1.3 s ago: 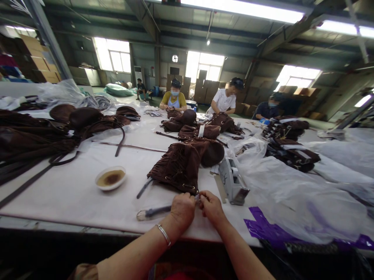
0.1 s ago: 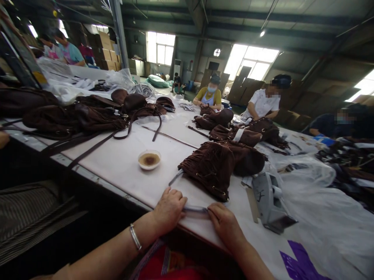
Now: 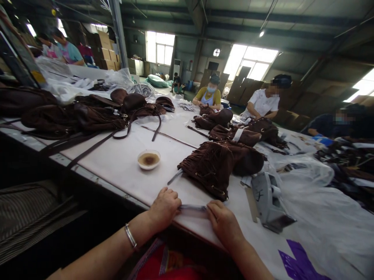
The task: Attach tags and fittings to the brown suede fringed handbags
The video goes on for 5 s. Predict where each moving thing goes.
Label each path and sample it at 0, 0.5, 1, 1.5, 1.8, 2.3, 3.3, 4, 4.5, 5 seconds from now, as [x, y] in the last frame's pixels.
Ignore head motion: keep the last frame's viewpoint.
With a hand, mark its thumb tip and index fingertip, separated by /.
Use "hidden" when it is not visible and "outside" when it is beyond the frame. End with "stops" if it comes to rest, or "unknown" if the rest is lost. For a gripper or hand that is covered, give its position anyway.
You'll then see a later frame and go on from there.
plastic-wrapped bag strap: [192, 209] [194, 205] [205, 215] [202, 211] [203, 208] [206, 208] [210, 212] [207, 210] [205, 210] [208, 209]
left hand: [179, 213]/[179, 209] [193, 206]/[186, 210] [200, 210]/[199, 213] [197, 205]/[195, 207] [196, 202]/[198, 205] [207, 203]/[201, 208] [202, 215]/[202, 219] [207, 224]/[206, 216] [206, 219]/[204, 219] [205, 214]/[206, 220]
right hand: [210, 208]/[204, 208] [205, 213]/[205, 221] [212, 207]/[205, 206] [206, 210]/[207, 214] [208, 209]/[207, 216] [206, 215]/[203, 217] [216, 217]/[213, 214] [206, 216]/[210, 220] [209, 217]/[211, 220] [244, 207]/[240, 202]

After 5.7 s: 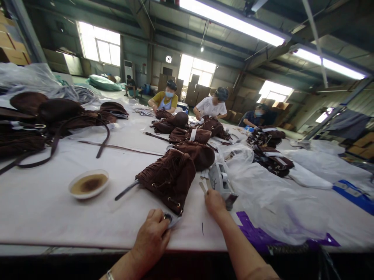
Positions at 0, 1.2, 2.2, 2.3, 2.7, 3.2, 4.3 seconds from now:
plastic-wrapped bag strap: [170, 219] [170, 221] [178, 215] [177, 215] [175, 213] [177, 213] [172, 222]
small cardboard strip: [203, 188] [197, 194] [185, 231] [183, 231] [180, 231] [181, 232] [167, 220]
left hand: [166, 228]/[169, 232] [167, 229]/[169, 232] [183, 217]/[176, 226] [182, 217]/[176, 226] [179, 216]/[171, 226] [179, 218]/[171, 227] [169, 229]/[170, 235]
right hand: [208, 195]/[207, 197] [203, 198]/[201, 199] [185, 230]/[187, 238] [183, 229]/[186, 239] [178, 231]/[182, 243] [179, 228]/[181, 241] [173, 220]/[172, 218]

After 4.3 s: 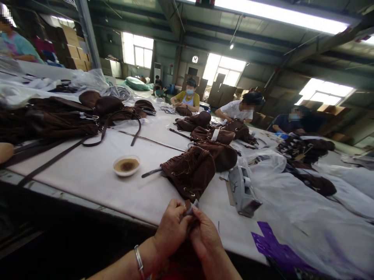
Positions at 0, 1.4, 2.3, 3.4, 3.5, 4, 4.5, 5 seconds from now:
plastic-wrapped bag strap: [192, 209] [187, 208] [182, 214] [182, 211] [181, 210] [182, 212] [183, 213] [188, 209]
left hand: [189, 215]/[189, 220] [186, 214]/[186, 217] [183, 221]/[191, 221] [187, 215]/[186, 221] [187, 215]/[185, 221] [186, 218]/[189, 219] [185, 219]/[182, 225] [187, 213]/[186, 220]
right hand: [193, 208]/[192, 206] [194, 230]/[184, 218] [189, 209]/[187, 213] [187, 209]/[188, 216] [188, 213]/[187, 218] [188, 210]/[186, 214] [186, 216]/[188, 223] [190, 221]/[184, 218]

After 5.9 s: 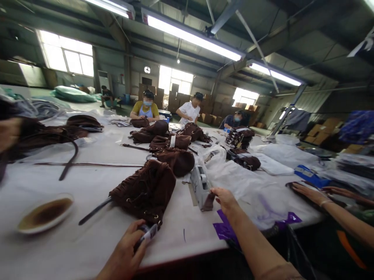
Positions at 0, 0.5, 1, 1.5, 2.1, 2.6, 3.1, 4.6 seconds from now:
plastic-wrapped bag strap: [147, 233] [146, 233] [145, 239] [148, 243] [149, 238] [149, 234] [149, 238] [151, 230]
left hand: [149, 238]/[148, 241] [148, 237]/[149, 242] [144, 248]/[148, 249] [143, 258]/[153, 244] [146, 253]/[154, 240] [147, 241]/[151, 240] [148, 243]/[151, 244] [153, 235]/[154, 234]
right hand: [212, 189]/[212, 191] [211, 204]/[213, 208] [149, 242]/[152, 254] [147, 247]/[153, 253] [146, 246]/[148, 250] [150, 240]/[155, 246] [152, 245]/[156, 246] [154, 244]/[154, 242]

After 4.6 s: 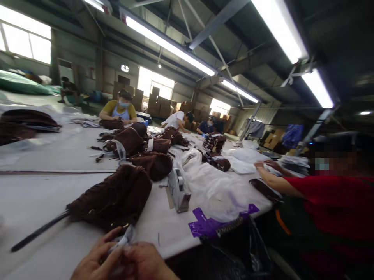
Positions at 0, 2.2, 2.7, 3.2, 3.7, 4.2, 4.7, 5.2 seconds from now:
brown suede fringed handbag: [114, 198] hidden [38, 225] [114, 200] [114, 204] [114, 200] [109, 199] [114, 198]
plastic-wrapped bag strap: [122, 241] hidden hidden hidden [149, 244] stops
left hand: [124, 246]/[125, 245] outside unknown

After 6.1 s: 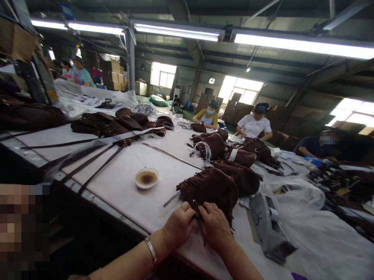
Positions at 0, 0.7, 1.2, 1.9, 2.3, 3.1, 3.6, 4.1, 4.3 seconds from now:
brown suede fringed handbag: [210, 193] [210, 196] [216, 199] [221, 205] [221, 202] [214, 197] [212, 196] [214, 198] [215, 197]
left hand: [191, 220]/[195, 221] [188, 219]/[191, 222] [196, 230]/[200, 229] [229, 229]/[224, 243] [226, 226]/[225, 239] [217, 226]/[213, 228] [218, 234]/[213, 236] [225, 241]/[226, 250] [214, 222]/[217, 235]
right hand: [204, 218]/[198, 207] [203, 218]/[198, 223] [208, 220]/[208, 223] [224, 235]/[217, 245] [220, 235]/[219, 244] [220, 231]/[214, 217] [227, 225]/[221, 212] [224, 237]/[220, 253] [221, 239]/[217, 251]

